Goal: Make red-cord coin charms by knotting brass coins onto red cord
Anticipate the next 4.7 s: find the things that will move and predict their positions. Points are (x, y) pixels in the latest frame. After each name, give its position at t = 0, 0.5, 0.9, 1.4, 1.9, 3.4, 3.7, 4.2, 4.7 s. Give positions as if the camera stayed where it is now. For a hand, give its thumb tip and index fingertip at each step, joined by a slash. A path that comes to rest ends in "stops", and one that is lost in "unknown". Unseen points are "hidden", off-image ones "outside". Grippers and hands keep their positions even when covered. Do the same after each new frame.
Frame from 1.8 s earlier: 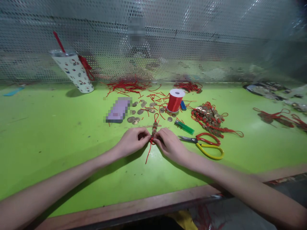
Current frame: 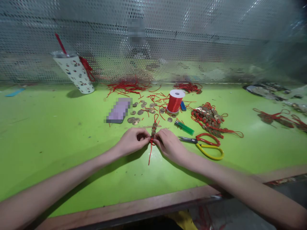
left hand: (151, 140)/(151, 142) (151, 140)/(150, 142) (151, 141)/(150, 142) (149, 140)/(149, 142) (149, 142)/(151, 142) (148, 144)/(151, 144) (147, 144)/(148, 147) (141, 152)/(146, 153) (154, 146)/(156, 148)
right hand: (153, 140)/(155, 142) (153, 140)/(155, 142) (155, 136)/(152, 135) (153, 137)/(150, 137) stops

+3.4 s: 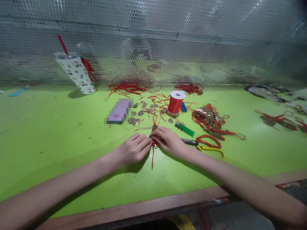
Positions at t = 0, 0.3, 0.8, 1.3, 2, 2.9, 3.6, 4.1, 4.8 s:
left hand: (148, 145)/(151, 146) (147, 145)/(148, 148) (141, 153)/(146, 155) (154, 147)/(156, 150) (151, 143)/(152, 143) (150, 144)/(152, 145) (150, 141)/(150, 142) (149, 141)/(151, 141) (150, 144)/(151, 145)

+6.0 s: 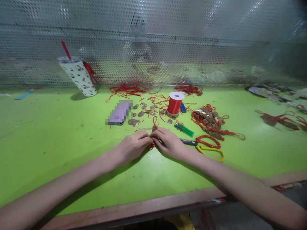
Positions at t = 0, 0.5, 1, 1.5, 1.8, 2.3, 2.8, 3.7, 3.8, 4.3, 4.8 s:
right hand: (153, 139)/(151, 140) (153, 139)/(151, 139) (156, 143)/(154, 141) (157, 146)/(155, 144) (156, 145)/(154, 144) (156, 145)/(154, 143) (155, 140)/(154, 143) (156, 139)/(154, 141) (156, 139)/(154, 138) (156, 141)/(152, 137) (155, 144)/(151, 138)

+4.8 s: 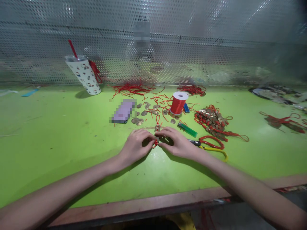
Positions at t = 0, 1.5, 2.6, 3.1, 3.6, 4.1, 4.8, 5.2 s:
right hand: (158, 143)/(154, 137) (158, 144)/(154, 137) (159, 144)/(158, 145) (158, 142)/(158, 144) (164, 141)/(164, 144) (159, 144)/(162, 144) (166, 139)/(167, 143) (160, 140)/(158, 141)

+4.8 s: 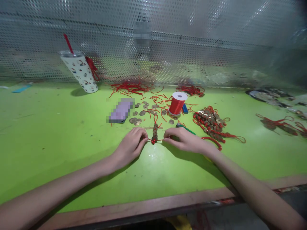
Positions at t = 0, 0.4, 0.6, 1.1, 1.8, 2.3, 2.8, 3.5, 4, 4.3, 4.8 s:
red-cord brass coin charm: (155, 133) (155, 132) (156, 131) (156, 131) (155, 135) (149, 134) (148, 133) (150, 134) stops
left hand: (147, 138)/(147, 141) (152, 138)/(153, 138) (155, 138)/(155, 138) (157, 144)/(155, 137) (155, 142)/(155, 140) (152, 139)/(156, 138) (154, 141)/(154, 139) (151, 145)/(155, 143) (153, 142)/(157, 140) (154, 142)/(157, 140) (154, 143)/(154, 141)
right hand: (164, 140)/(165, 144) (158, 140)/(156, 142) (156, 141)/(154, 142) (157, 139)/(155, 140) (157, 137)/(156, 139) (157, 138)/(156, 139) (160, 137)/(159, 139) (151, 147)/(157, 144) (156, 137)/(158, 145) stops

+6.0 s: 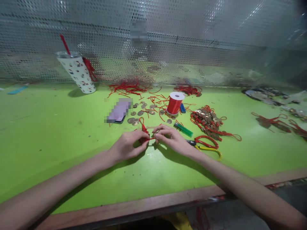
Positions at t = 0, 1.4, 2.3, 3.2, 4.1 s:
scissors with red and yellow handles: (199, 145) (181, 147) (167, 141) (169, 139) (194, 144)
left hand: (148, 142)/(151, 142) (147, 135)/(147, 135) (150, 128)/(150, 128) (154, 127)/(155, 128) (151, 133)/(152, 133)
right hand: (154, 135)/(156, 145) (172, 146)/(181, 149) (154, 139)/(168, 146) (156, 138)/(168, 146) (195, 148)/(200, 147)

